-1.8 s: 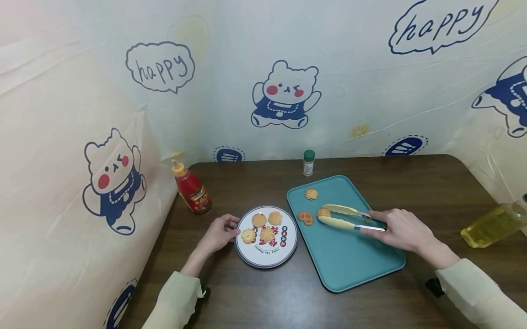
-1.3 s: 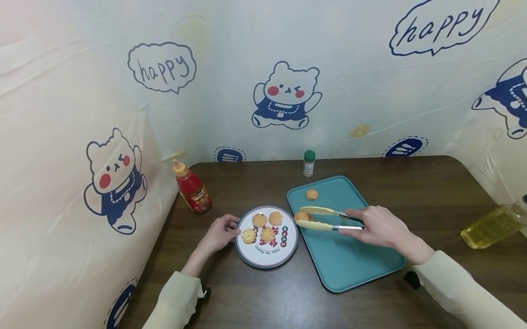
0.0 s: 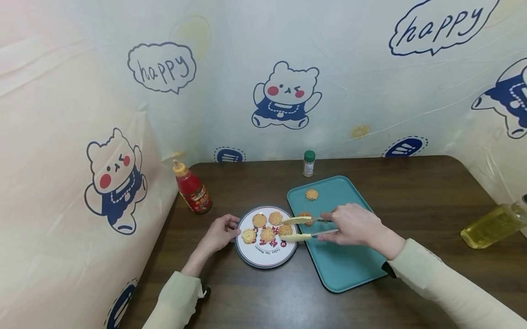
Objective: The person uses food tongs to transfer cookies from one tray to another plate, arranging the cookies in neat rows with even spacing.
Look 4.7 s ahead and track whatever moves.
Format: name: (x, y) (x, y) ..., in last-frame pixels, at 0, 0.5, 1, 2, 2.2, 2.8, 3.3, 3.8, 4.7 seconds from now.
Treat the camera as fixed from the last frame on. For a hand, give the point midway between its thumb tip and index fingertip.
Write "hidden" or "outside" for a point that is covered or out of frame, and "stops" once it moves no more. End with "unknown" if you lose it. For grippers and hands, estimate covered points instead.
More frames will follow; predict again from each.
metal tongs with yellow tips: (315, 228) (314, 228) (321, 224) (337, 221) (338, 221) (338, 222) (337, 220) (317, 231) (293, 250)
pretzel-shaped cookie: (306, 218) (306, 218) (306, 218) (306, 218) (306, 218) (307, 217) (304, 216) (281, 230) (259, 253)
right hand: (313, 230) (312, 230) (319, 227) (338, 223) (338, 224) (338, 224) (337, 223) (314, 234) (291, 252)

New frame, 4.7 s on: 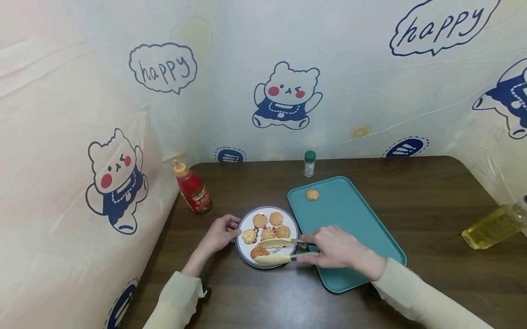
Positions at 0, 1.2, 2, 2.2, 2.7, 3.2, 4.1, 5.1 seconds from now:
metal tongs with yellow tips: (293, 250) (296, 241) (335, 198) (338, 198) (341, 201) (341, 202) (332, 223) (313, 247)
round ridged cookie: (312, 195) (312, 195) (312, 195) (312, 195) (313, 195) (312, 195) (295, 220) (280, 249)
right hand: (291, 253) (295, 242) (334, 202) (337, 201) (340, 203) (341, 204) (332, 227) (312, 249)

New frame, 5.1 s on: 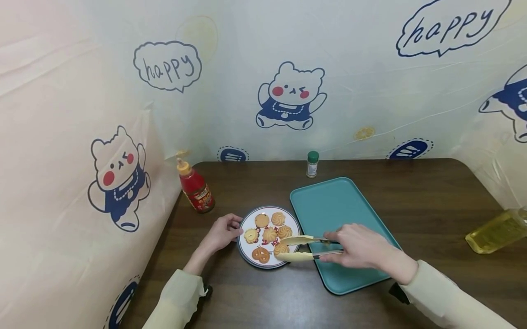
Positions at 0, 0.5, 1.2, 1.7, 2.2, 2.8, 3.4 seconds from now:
metal tongs with yellow tips: (315, 248) (315, 248) (316, 246) (330, 226) (365, 201) (402, 201) (406, 211)
right hand: (315, 250) (313, 250) (314, 249) (330, 230) (365, 209) (399, 212) (403, 223)

